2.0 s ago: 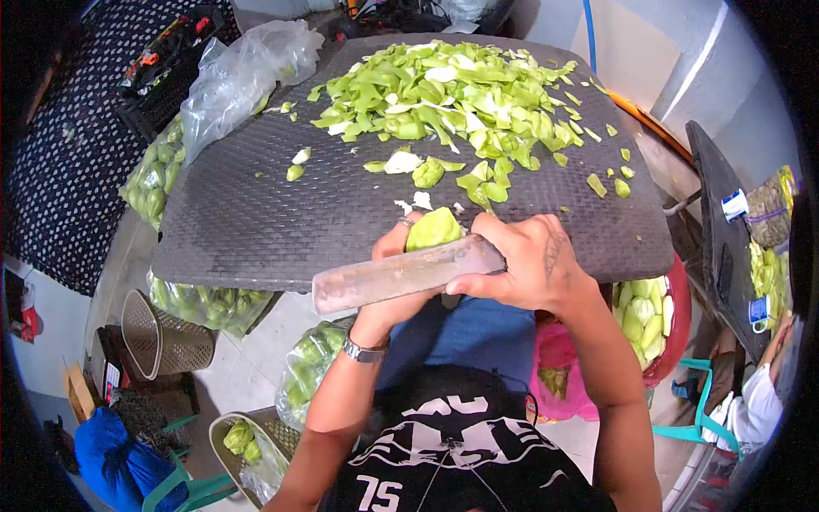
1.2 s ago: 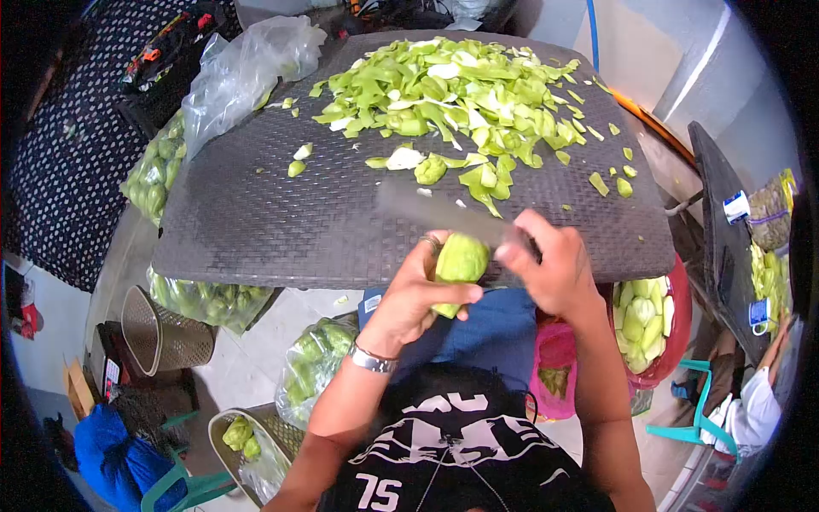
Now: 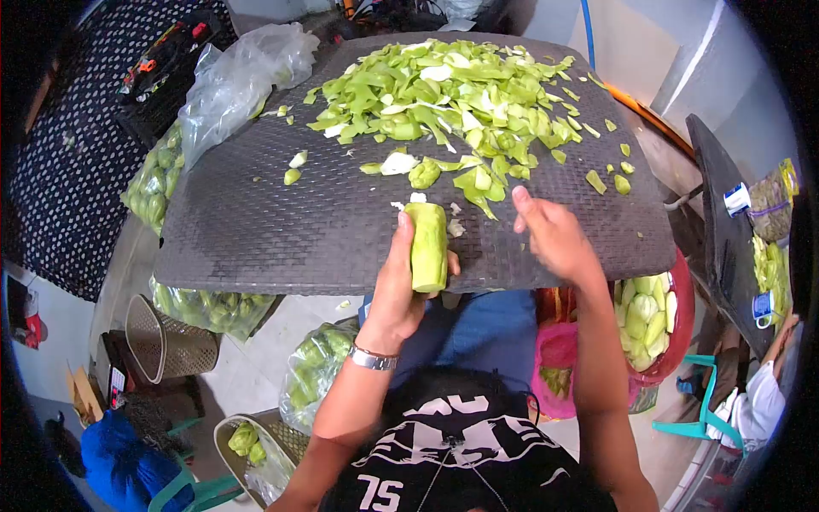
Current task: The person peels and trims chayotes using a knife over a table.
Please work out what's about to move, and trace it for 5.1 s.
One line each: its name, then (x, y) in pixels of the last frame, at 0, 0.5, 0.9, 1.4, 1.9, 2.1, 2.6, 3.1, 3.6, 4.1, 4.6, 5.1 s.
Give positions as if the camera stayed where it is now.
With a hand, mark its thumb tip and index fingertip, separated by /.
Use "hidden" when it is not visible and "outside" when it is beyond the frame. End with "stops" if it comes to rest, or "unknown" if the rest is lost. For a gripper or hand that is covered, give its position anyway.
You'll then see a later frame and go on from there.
large black-handled knife: (504, 179) (466, 186) (611, 241) (620, 268) (578, 304) (520, 270) (483, 262) (456, 246) (494, 224) (514, 237) (588, 178) (505, 226)
green chayote: (427, 247) (463, 305) (523, 372) (533, 365) hidden hidden hidden hidden (563, 363) (468, 312) (441, 315) (437, 261)
left hand: (401, 214)/(447, 231) (449, 251)/(461, 249) (518, 361)/(510, 314) (485, 328)/(482, 313) (474, 374)/(478, 338) (490, 360)/(475, 356) (456, 357)/(441, 353) (438, 345)/(419, 349) (474, 344)/(482, 320) (480, 350)/(482, 312) (431, 291)/(451, 275) (389, 235)/(431, 232)
right hand: (516, 192)/(527, 235) (474, 230)/(478, 256) (561, 255)/(550, 260) (592, 276)/(582, 293) (543, 306)/(503, 314) (488, 336)/(484, 311) (507, 380)/(518, 375) (503, 374)/(518, 361) (554, 358)/(568, 342) (472, 330)/(495, 288) (551, 244)/(547, 234) (459, 302)/(483, 274)

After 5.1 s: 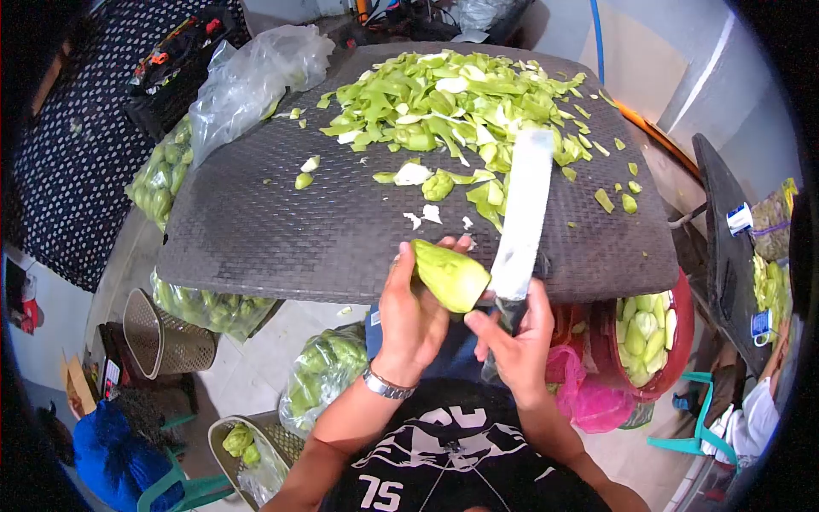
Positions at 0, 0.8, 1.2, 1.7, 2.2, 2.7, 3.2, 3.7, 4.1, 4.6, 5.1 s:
large black-handled knife: (520, 243) (544, 185) (591, 216) (444, 315) (518, 191) (530, 223) (432, 278) (429, 277) (439, 239) (427, 278) (439, 253)
green chayote: (450, 275) (454, 300) (456, 278) (462, 263) (450, 278) (438, 256) (443, 237) (444, 235) (442, 238) (446, 232) (451, 238)
left hand: (404, 247)/(446, 245) (406, 270)/(457, 265) (431, 255)/(478, 254) (434, 242)/(462, 239) (427, 248)/(463, 256) (415, 229)/(451, 231) (417, 218)/(451, 222) (417, 216)/(453, 222) (415, 219)/(442, 219) (421, 219)/(454, 226) (416, 221)/(448, 220)
right hand: (472, 317)/(495, 290) (527, 247)/(532, 235) (535, 255)/(538, 239) (458, 352)/(492, 258) (537, 216)/(557, 226) (553, 201)/(510, 245) (448, 311)/(485, 272) (446, 309)/(477, 265) (462, 272)/(495, 245) (451, 307)/(479, 269) (467, 279)/(500, 266)

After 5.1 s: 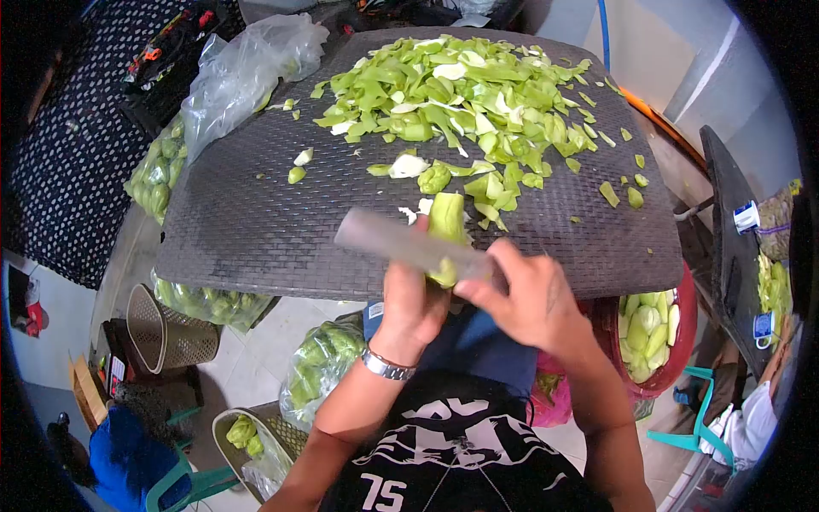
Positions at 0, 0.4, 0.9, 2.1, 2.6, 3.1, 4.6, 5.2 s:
large black-handled knife: (433, 253) (485, 193) (422, 295) (436, 279) (453, 239) (471, 242) (440, 275) (442, 288)
green chayote: (445, 237) (439, 258) (439, 242) (447, 246) (437, 248) (439, 267) (452, 243) (453, 246)
left hand: (409, 219)/(444, 217) (413, 235)/(449, 232) (409, 222)/(449, 230) (413, 221)/(450, 224) (405, 219)/(436, 215) (416, 239)/(449, 237) (423, 218)/(455, 218) (424, 224)/(458, 228)
right hand: (460, 283)/(497, 267) (505, 223)/(532, 227) (441, 327)/(475, 283) (461, 305)/(497, 273) (481, 273)/(517, 269) (498, 262)/(530, 235) (463, 304)/(502, 276) (462, 320)/(500, 287)

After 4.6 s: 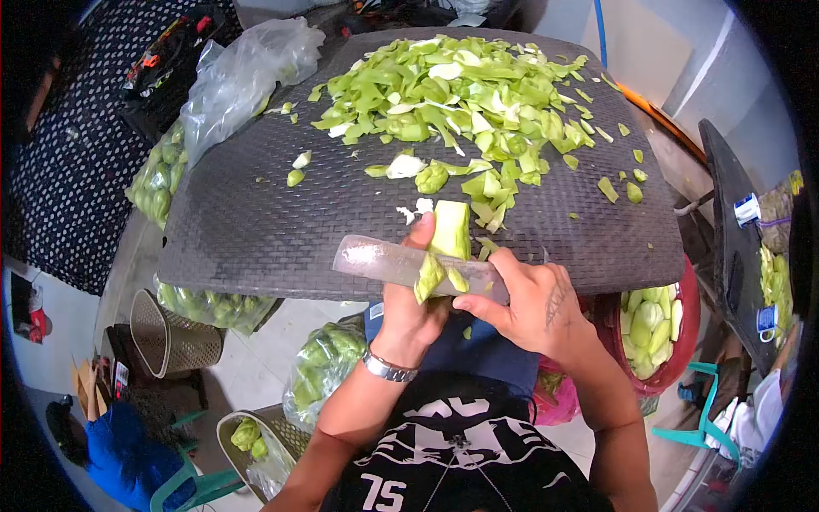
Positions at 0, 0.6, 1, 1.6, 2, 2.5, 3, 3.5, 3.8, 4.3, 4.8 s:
large black-handled knife: (438, 273) (439, 286) (454, 262) (432, 286) (481, 196) (429, 304) (524, 164) (430, 304) (434, 294) (517, 194) (432, 303)
green chayote: (449, 241) (450, 244) (453, 258) (443, 245) (448, 268) (449, 250) (447, 271) (447, 253) (447, 254) (421, 264) (439, 243)
left hand: (419, 217)/(451, 217) (420, 222)/(455, 226) (424, 227)/(457, 229) (415, 218)/(451, 229) (420, 230)/(463, 237) (418, 220)/(460, 241) (415, 231)/(462, 242) (422, 220)/(461, 235) (421, 220)/(459, 234) (393, 226)/(438, 225) (409, 211)/(458, 214)
right hand: (460, 301)/(499, 273) (460, 317)/(498, 284) (480, 293)/(515, 266) (452, 319)/(489, 284) (508, 237)/(531, 240) (453, 337)/(493, 294) (543, 203)/(552, 238) (455, 335)/(487, 288) (454, 330)/(488, 282) (541, 231)/(557, 241) (455, 334)/(497, 299)

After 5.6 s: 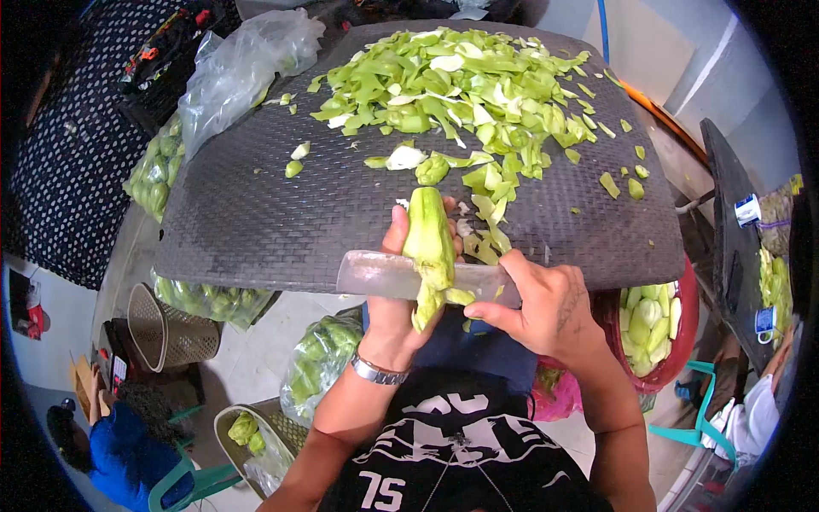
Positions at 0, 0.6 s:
large black-handled knife: (445, 280) (452, 233)
right hand: (466, 316)/(503, 275) (486, 261)/(510, 242)

